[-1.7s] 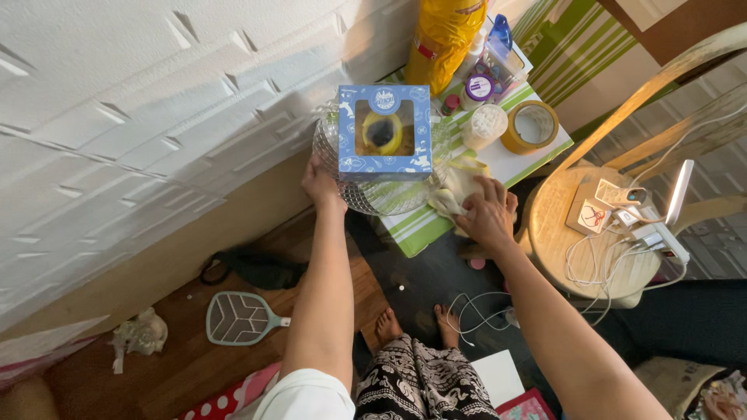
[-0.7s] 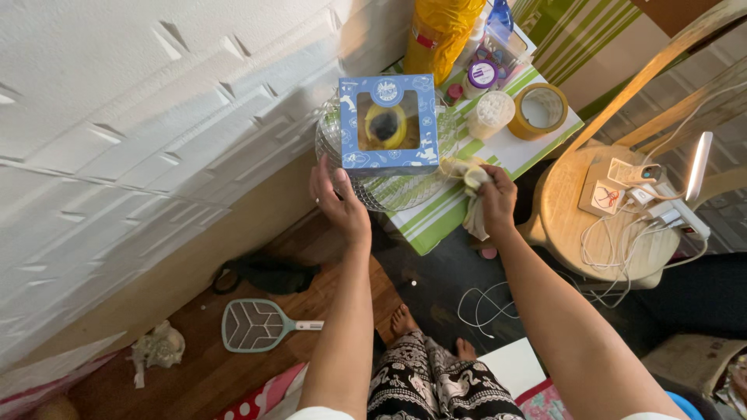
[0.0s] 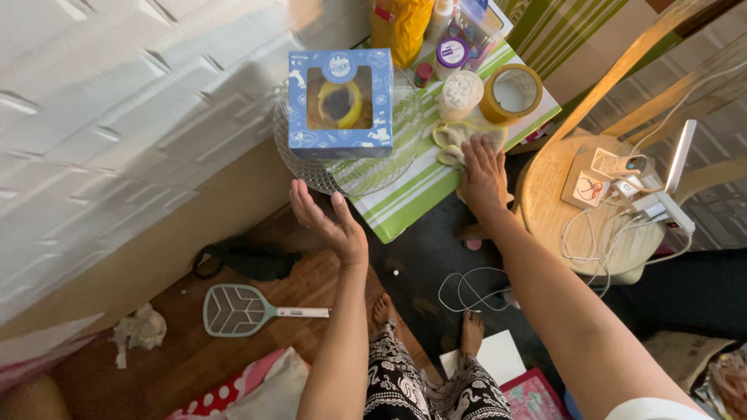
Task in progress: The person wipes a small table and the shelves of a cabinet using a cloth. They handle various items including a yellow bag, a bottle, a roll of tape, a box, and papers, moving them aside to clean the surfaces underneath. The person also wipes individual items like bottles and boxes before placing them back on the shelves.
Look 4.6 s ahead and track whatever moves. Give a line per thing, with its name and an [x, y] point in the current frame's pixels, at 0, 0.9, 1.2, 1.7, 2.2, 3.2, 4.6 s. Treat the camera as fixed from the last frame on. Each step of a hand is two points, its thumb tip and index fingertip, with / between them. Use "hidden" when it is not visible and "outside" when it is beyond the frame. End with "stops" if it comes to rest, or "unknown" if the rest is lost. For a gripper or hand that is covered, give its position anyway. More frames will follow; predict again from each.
white cloth with yellow trim: [465, 142] [484, 215] [473, 240] [454, 252] [470, 259] [453, 256] [470, 245]
small jar with pale pink lid: [473, 243] [473, 243] [473, 243] [473, 243] hidden hidden [453, 248]
left hand: [337, 195]/[302, 183] [439, 259]/[431, 245] [427, 245]/[428, 239] [450, 252]/[450, 242] [458, 262]/[464, 249] [456, 260]/[462, 249] [455, 262]/[451, 245]
right hand: [464, 169]/[463, 144] [499, 216]/[493, 199] [488, 237]/[483, 223] [464, 252]/[464, 241] [485, 262]/[482, 255] [468, 259]/[464, 250] [469, 220]/[452, 222]

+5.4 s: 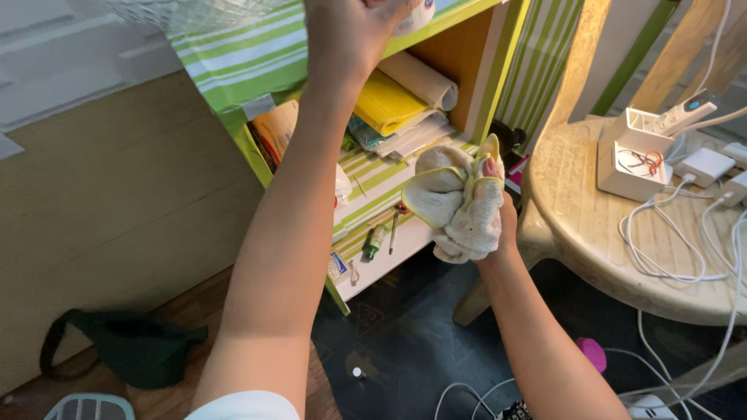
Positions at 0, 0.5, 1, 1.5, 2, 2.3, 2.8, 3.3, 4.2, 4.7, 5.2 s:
white cloth with yellow trim: [461, 204] [464, 200] [457, 199] [425, 261] [412, 315] [418, 309] [414, 292] [420, 271] [474, 242] [460, 226] [479, 131]
small jar with pale pink lid: [416, 14] [416, 8] hidden hidden hidden hidden hidden hidden hidden hidden outside
small purple bottle with silver cap: [358, 373] [358, 373] [358, 373] [358, 373] [371, 336] [379, 310] [395, 260] [396, 236] [473, 206] [449, 133] hidden
right hand: [495, 163]/[462, 158] [495, 162]/[463, 159] [486, 165]/[460, 165] [441, 232]/[426, 242] [420, 291]/[413, 307] [423, 288]/[416, 303] [420, 257]/[412, 272] [418, 229]/[406, 234] [472, 179]/[453, 188] [477, 174]/[458, 184] [503, 74]/[480, 82]

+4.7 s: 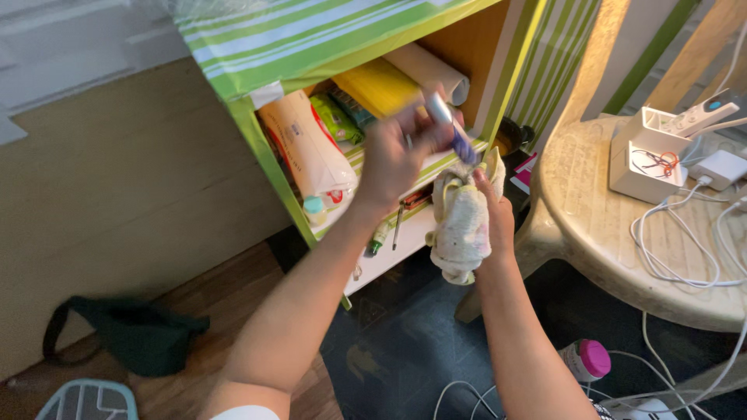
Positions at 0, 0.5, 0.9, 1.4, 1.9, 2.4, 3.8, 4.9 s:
white cloth with yellow trim: [462, 224] [483, 127] [483, 134] [511, 147] [664, 250] [652, 353] [487, 250] [473, 204]
white lotion bottle with magenta cap: [585, 360] [585, 360] [585, 360] [585, 360] [585, 360] [573, 330] [447, 182] [437, 265]
left hand: [449, 125]/[448, 96] outside outside [503, 26]/[515, 15] [633, 253]/[656, 234] [562, 345]/[588, 308] [448, 174]/[433, 159] [436, 182]/[443, 173]
right hand: [481, 171]/[462, 181] [511, 67]/[487, 75] [509, 82]/[486, 90] [549, 98]/[524, 100] [715, 221]/[685, 209] [656, 332]/[643, 317] [459, 250]/[475, 193] [441, 171]/[441, 152]

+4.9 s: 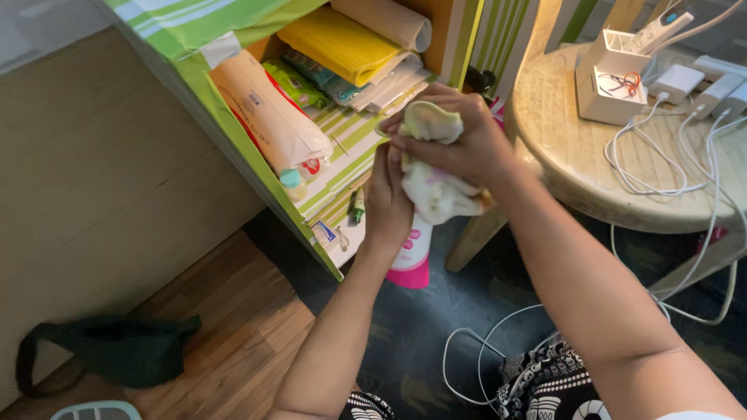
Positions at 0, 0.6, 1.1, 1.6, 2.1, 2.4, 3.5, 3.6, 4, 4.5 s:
white cloth with yellow trim: [438, 169] [388, 268] [444, 183] [443, 46] [436, 51] [430, 36] outside [436, 1] [571, 119] [706, 259]
white lotion bottle with magenta cap: [410, 239] [348, 148] outside outside outside outside outside outside outside hidden
left hand: [396, 151]/[401, 140] [304, 110]/[333, 116] [476, 73]/[442, 36] unknown
right hand: [398, 138]/[395, 117] [380, 238]/[369, 211] [459, 112]/[438, 111] outside outside outside outside outside [568, 53]/[563, 43] outside

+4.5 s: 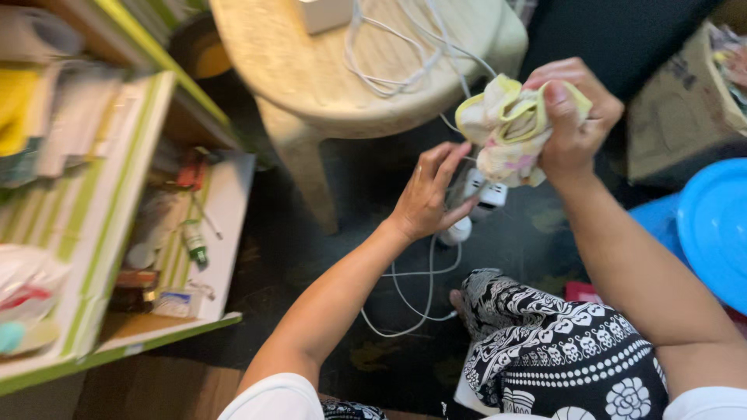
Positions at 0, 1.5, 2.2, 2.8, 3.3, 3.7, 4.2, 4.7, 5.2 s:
white cloth with yellow trim: [508, 131] [257, 168] [290, 210] [246, 111] [241, 123] [277, 191] [290, 216] [190, 138] [198, 155]
white powder bottle with blue base: [455, 230] [273, 184] [214, 154] [223, 171] [183, 169] [136, 178] [119, 160] outside outside
left hand: [470, 201]/[461, 149] [227, 134]/[233, 127] [186, 152]/[172, 128] [268, 188]/[187, 140] [241, 190]/[121, 140] [189, 192]/[97, 183] [207, 175]/[66, 188] outside outside
right hand: [550, 86]/[531, 90] [275, 172]/[256, 127] [253, 187]/[250, 183] [192, 85]/[186, 69] [189, 105]/[163, 97] [200, 135]/[199, 150] [210, 138]/[214, 168] [76, 4]/[77, 76] [57, 53]/[73, 105]

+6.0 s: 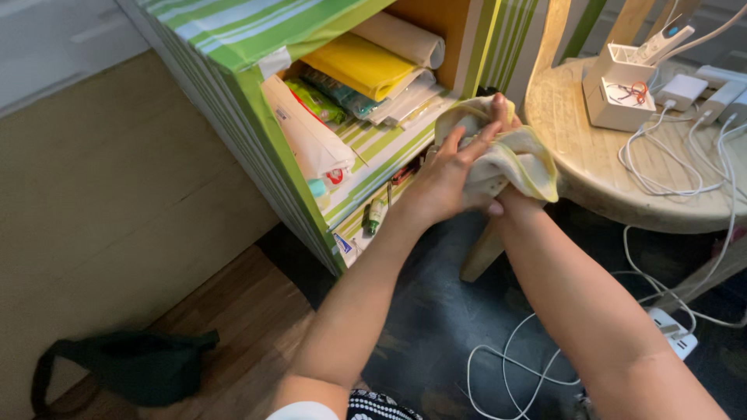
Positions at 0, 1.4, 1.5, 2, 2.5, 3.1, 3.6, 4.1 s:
white cloth with yellow trim: [502, 157] [458, 148] [478, 142] [581, 97] [637, 101] [596, 105] [475, 139] [445, 154]
thin wooden toothpick: [363, 160] [411, 120] [413, 117] [571, 44] hidden hidden hidden hidden
left hand: [499, 213]/[498, 125] [384, 171]/[398, 161] [404, 144]/[413, 127] [531, 58]/[529, 51] [588, 43]/[590, 40] [580, 53]/[574, 53] [367, 127]/[339, 95] [329, 142]/[282, 98]
right hand: [500, 102]/[505, 93] [464, 141]/[468, 120] [486, 133]/[492, 110] [591, 95]/[605, 81] [652, 97]/[675, 84] [607, 95]/[628, 78] [479, 127]/[489, 106] [448, 147]/[461, 119]

